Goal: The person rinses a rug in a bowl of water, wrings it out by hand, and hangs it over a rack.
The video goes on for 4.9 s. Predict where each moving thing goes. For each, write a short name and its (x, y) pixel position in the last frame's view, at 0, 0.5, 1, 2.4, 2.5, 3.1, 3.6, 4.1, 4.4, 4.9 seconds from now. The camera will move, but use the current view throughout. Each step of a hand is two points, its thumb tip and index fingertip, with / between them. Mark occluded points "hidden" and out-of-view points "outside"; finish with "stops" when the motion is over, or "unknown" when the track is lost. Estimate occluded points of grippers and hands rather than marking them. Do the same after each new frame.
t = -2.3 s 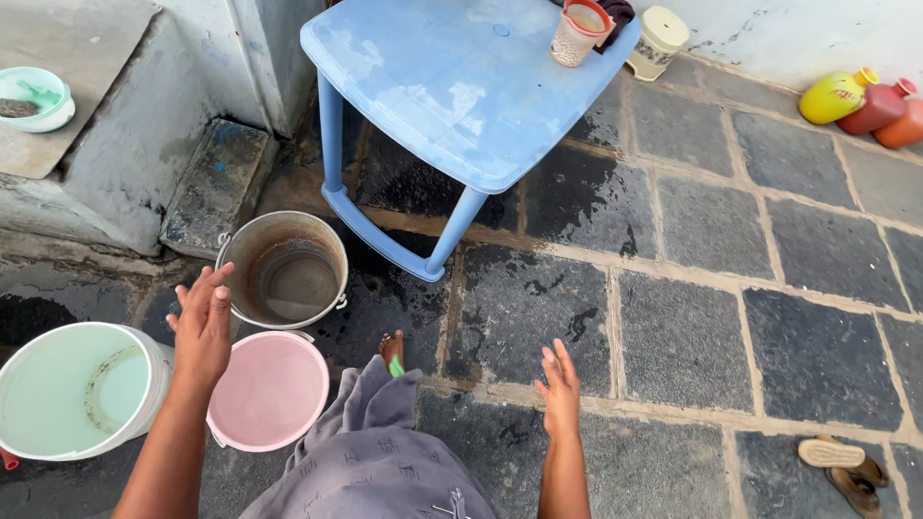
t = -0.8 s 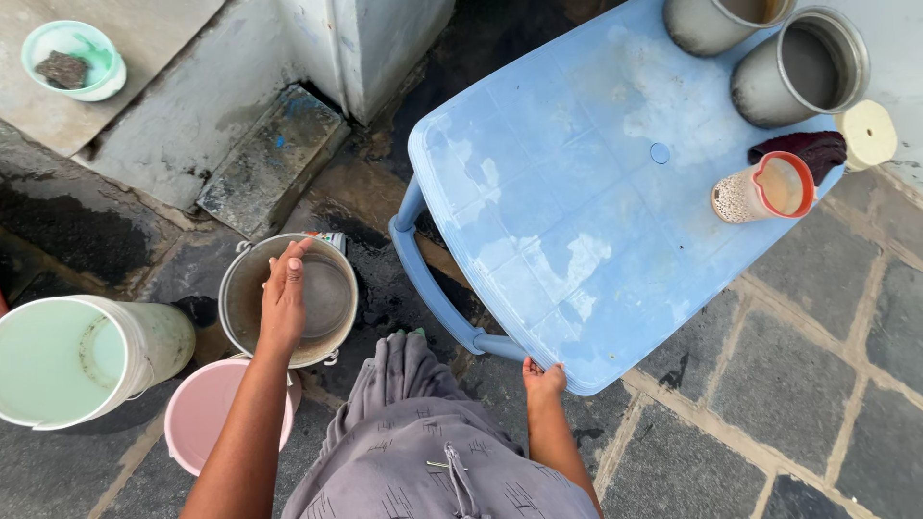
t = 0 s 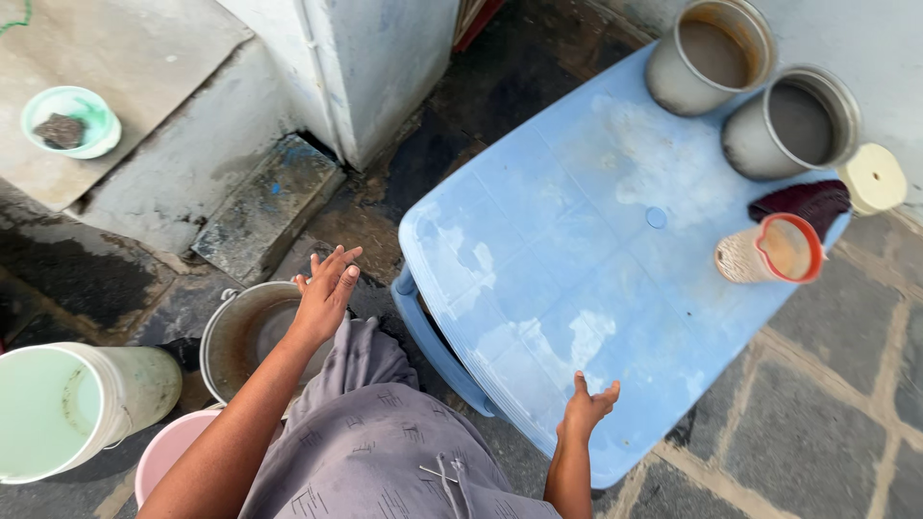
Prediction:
left hand: (354, 270)/(358, 252) (212, 135)/(227, 126) (74, 76)/(103, 60) unknown
right hand: (576, 375)/(616, 386) (553, 217)/(594, 204) (473, 67)/(510, 21) unknown

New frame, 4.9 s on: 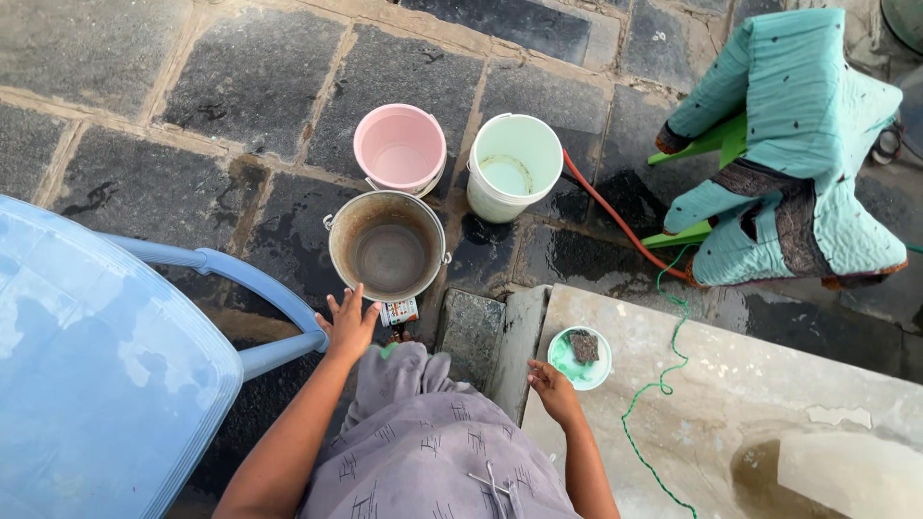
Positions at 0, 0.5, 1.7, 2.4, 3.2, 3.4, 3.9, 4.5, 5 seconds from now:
left hand: (380, 305)/(359, 284) (390, 344)/(402, 309) (474, 220)/(486, 197) (443, 189)/(419, 188) (410, 300)/(398, 317) (419, 310)/(406, 328) (397, 359)/(388, 378) outside outside
right hand: (529, 377)/(529, 362) (477, 336)/(479, 320) (564, 190)/(565, 181) (532, 137)/(531, 139) (428, 153)/(419, 158) (426, 166)/(417, 172) (371, 225)/(365, 233) (192, 413)/(189, 416) (42, 482)/(58, 471)

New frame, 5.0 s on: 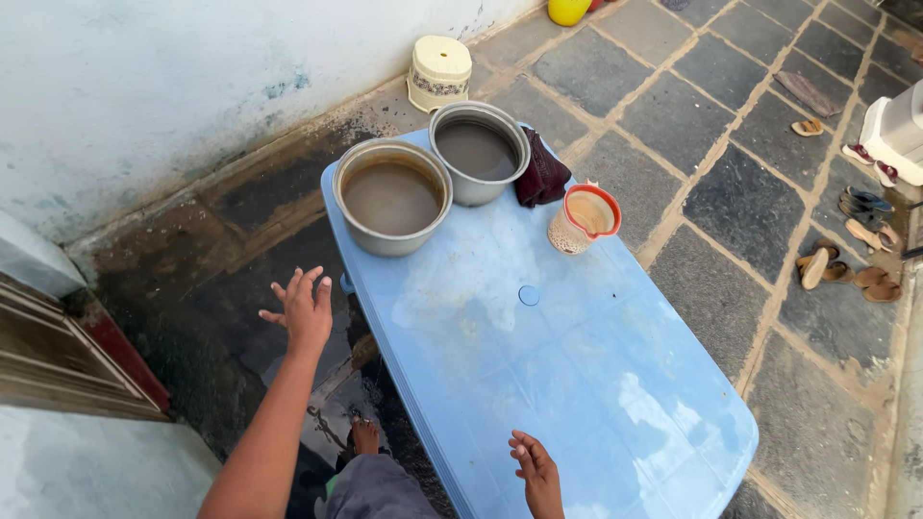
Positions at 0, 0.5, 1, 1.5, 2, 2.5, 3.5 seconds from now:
metal pot of brown water: (392, 198) (392, 198) (391, 204) (391, 189) (388, 205) (396, 176) (404, 154)
dark maroon cloth: (542, 173) (542, 173) (542, 173) (542, 173) (542, 173) (542, 173) (562, 107)
left hand: (325, 279)/(319, 269) (324, 187)/(313, 181) (344, 152)/(345, 140) (355, 98)/(367, 93) (429, 77)/(446, 76) (502, 116)/(532, 107) (562, 76)/(583, 68)
right hand: (518, 440)/(514, 432) (475, 256)/(472, 255) (426, 222)/(454, 213) (434, 207)/(453, 198) (434, 219)/(446, 228) (410, 188)/(432, 201) (368, 100)/(369, 116)

